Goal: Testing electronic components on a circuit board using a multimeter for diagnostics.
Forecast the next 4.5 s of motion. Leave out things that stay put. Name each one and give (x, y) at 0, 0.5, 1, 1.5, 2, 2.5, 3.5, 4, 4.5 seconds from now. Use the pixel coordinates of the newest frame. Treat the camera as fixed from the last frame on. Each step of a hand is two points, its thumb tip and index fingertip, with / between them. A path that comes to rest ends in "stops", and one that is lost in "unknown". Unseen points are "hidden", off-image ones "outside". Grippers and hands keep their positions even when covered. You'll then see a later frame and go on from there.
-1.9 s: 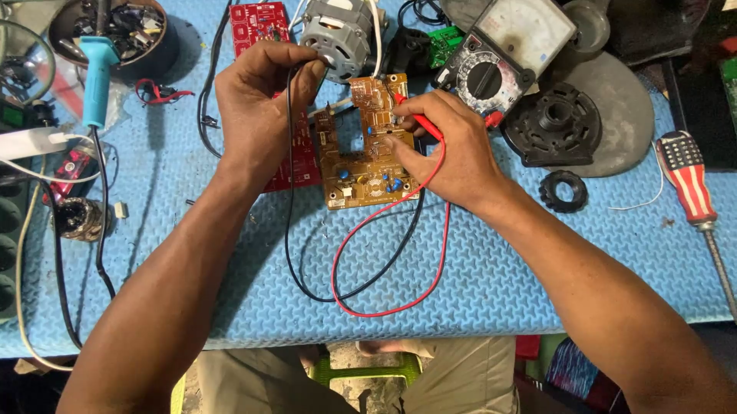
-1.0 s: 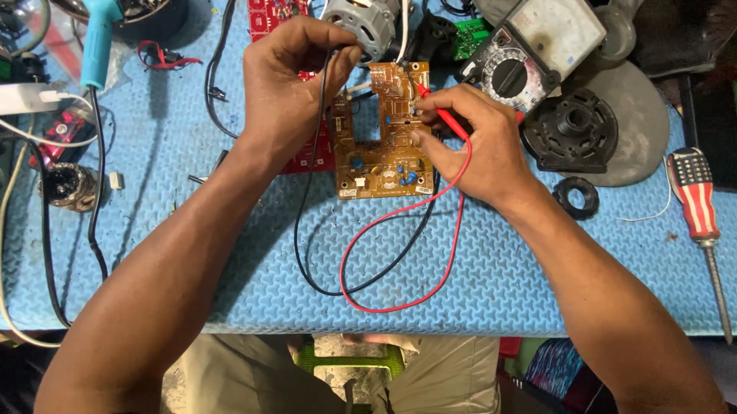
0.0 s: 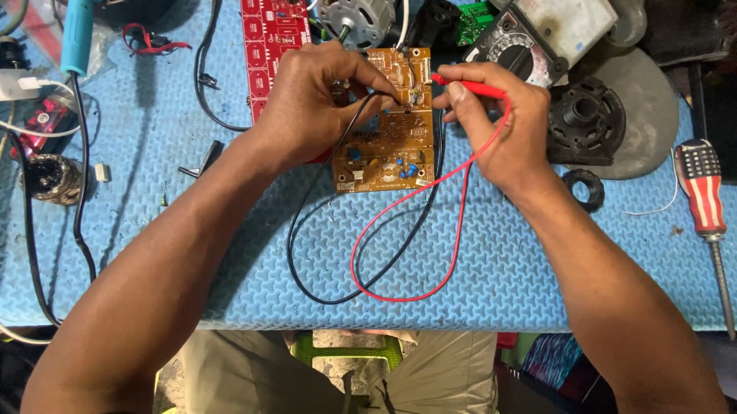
red multimeter test probe: (474, 87) (483, 95) (465, 134) (473, 145) (473, 146) (469, 142) stops
left hand: (394, 96)/(389, 91) (403, 128)/(398, 122) (409, 126)/(397, 122) (394, 128)/(395, 126) (404, 127)/(400, 123) (394, 121)/(395, 125) stops
right hand: (453, 83)/(439, 72) (468, 88)/(455, 76) (452, 128)/(440, 113) (456, 141)/(446, 137) (455, 140)/(445, 135) (456, 138)/(446, 127) (458, 134)/(453, 125) (456, 134)/(447, 127) (454, 132)/(445, 125)

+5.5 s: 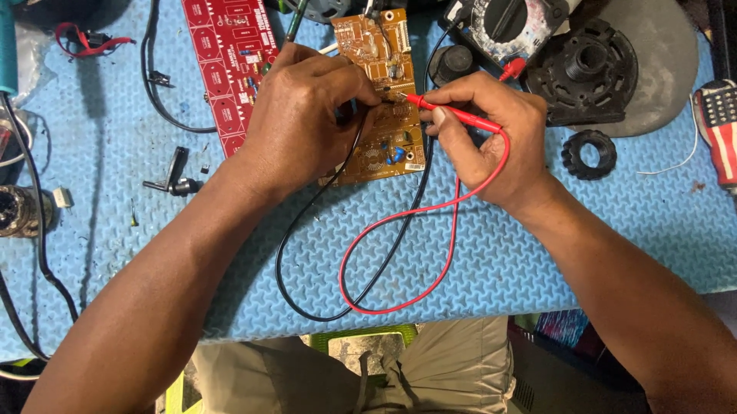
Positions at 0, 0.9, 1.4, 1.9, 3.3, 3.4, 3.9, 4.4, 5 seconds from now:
dark multimeter test probe with black lead: (295, 24) (294, 26) (295, 24) (296, 24) (295, 24) (294, 24) (295, 24) (289, 29) (281, 44)
left hand: (367, 106)/(371, 104) (370, 106)/(370, 106) (375, 103)/(374, 110) (370, 102)/(375, 112) (360, 101)/(371, 114) (362, 103)/(374, 112) (362, 101)/(374, 112) (357, 108)/(372, 111) (355, 116)/(360, 118)

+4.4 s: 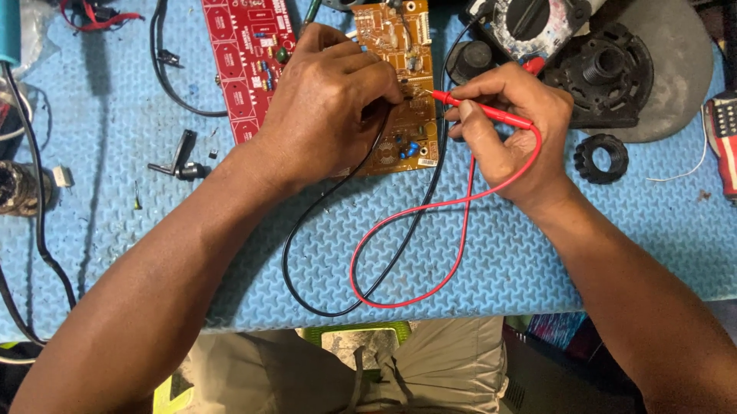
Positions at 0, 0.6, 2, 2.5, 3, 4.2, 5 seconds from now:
red multimeter test probe: (486, 110) (484, 115) (450, 96) (456, 96) (440, 96) (444, 104) (447, 96)
dark multimeter test probe with black lead: (311, 14) (301, 29) (300, 36) stops
left hand: (374, 100)/(391, 104) (371, 109)/(377, 111) (370, 112)/(376, 116) stops
right hand: (466, 102)/(459, 100) (465, 106)/(458, 104) (427, 98)/(431, 92) (432, 98)/(435, 95) (418, 101)/(417, 93) (422, 106)/(422, 104) (432, 111)/(426, 99)

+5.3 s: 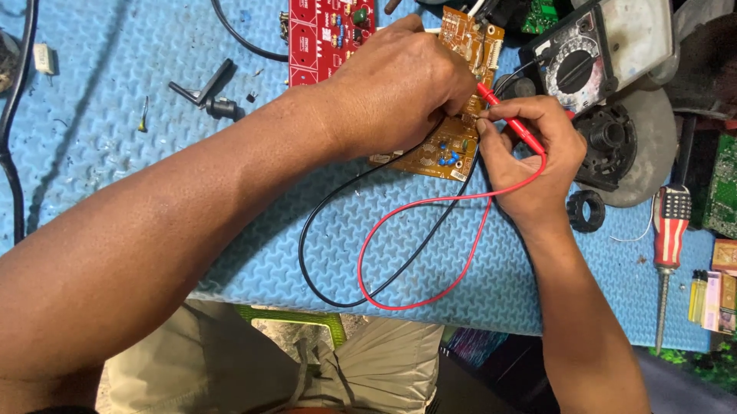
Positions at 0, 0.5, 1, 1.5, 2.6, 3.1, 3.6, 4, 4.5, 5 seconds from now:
red multimeter test probe: (512, 121) (510, 120) (532, 115) (541, 119) (533, 123) stops
dark multimeter test probe with black lead: (390, 6) (389, 5) (390, 4) (389, 4) (464, 80) (478, 74) (480, 52) (474, 53) (474, 49) (465, 46)
left hand: (427, 106)/(435, 116) (429, 106)/(435, 115) (437, 100)/(447, 107) (443, 87)/(463, 86) (463, 70)/(486, 89) (475, 78)/(486, 71) (481, 61)/(492, 66) (485, 69)/(494, 69) (480, 61)/(490, 67) (476, 64)/(482, 70)
right hand: (486, 119)/(494, 115) (484, 122)/(490, 118) (521, 109)/(528, 107) (531, 106)/(527, 97) (519, 109)/(518, 103) (519, 112)/(512, 104) (517, 119)/(507, 110) stops

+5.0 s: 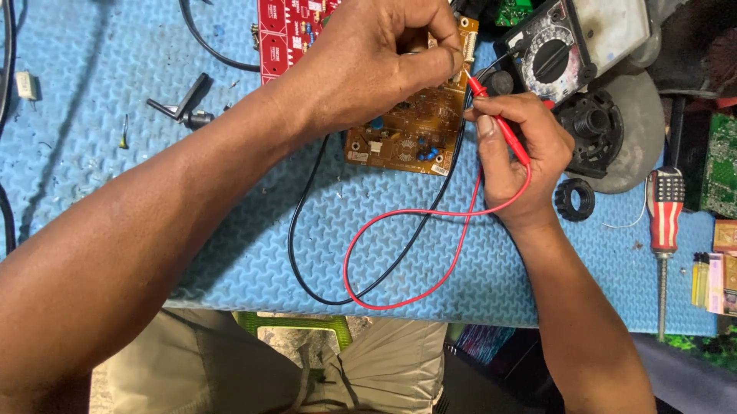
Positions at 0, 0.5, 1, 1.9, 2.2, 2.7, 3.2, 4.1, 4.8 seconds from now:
red multimeter test probe: (501, 121) (501, 121) (489, 134) (481, 137) (487, 126) (470, 112) (367, 134) (356, 184) (352, 176)
dark multimeter test probe with black lead: (431, 48) (427, 45) (432, 56) (429, 60) (430, 52) (409, 24) (256, 141) (249, 199) (243, 185)
left hand: (443, 65)/(449, 71) (446, 57)/(444, 76) (445, 67)/(450, 78) (465, 72)/(434, 89) (469, 67)/(443, 83) (455, 37)/(443, 49) (309, 108)/(306, 125) (309, 168)/(289, 183) (301, 154)/(285, 172)
right hand: (486, 115)/(478, 109) (485, 120)/(480, 107) (472, 139)/(471, 113) (466, 143)/(465, 120) (473, 142)/(506, 106) (546, 132)/(564, 107) (557, 132)/(550, 126) (533, 258)/(529, 256) (524, 244)/(519, 246)

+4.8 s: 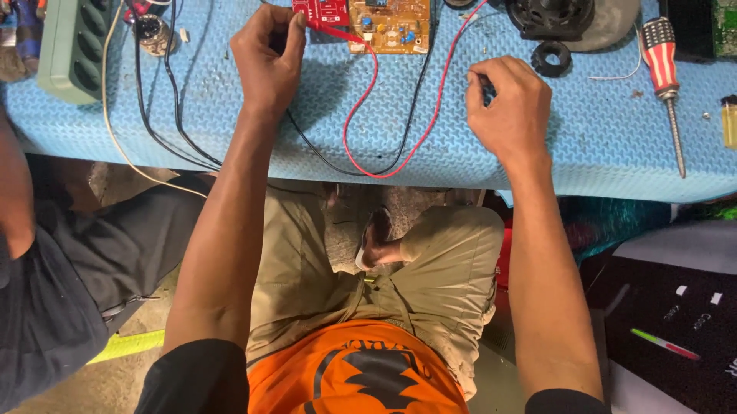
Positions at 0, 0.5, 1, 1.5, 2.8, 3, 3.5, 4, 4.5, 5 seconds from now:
red multimeter test probe: (334, 32) (334, 32) (331, 34) (339, 38) outside outside outside outside outside outside
dark multimeter test probe with black lead: (274, 39) (257, 36) (252, 36) (254, 35) outside outside outside outside outside outside
left hand: (300, 14)/(296, 32) (306, 22)/(303, 32) (306, 27)/(305, 35) (314, 34)/(310, 43) outside outside outside outside outside outside
right hand: (475, 75)/(472, 78) (477, 76)/(472, 74) (475, 72)/(470, 72) (474, 77)/(471, 77) (477, 63)/(470, 61) (482, 52)/(474, 48) outside outside outside outside

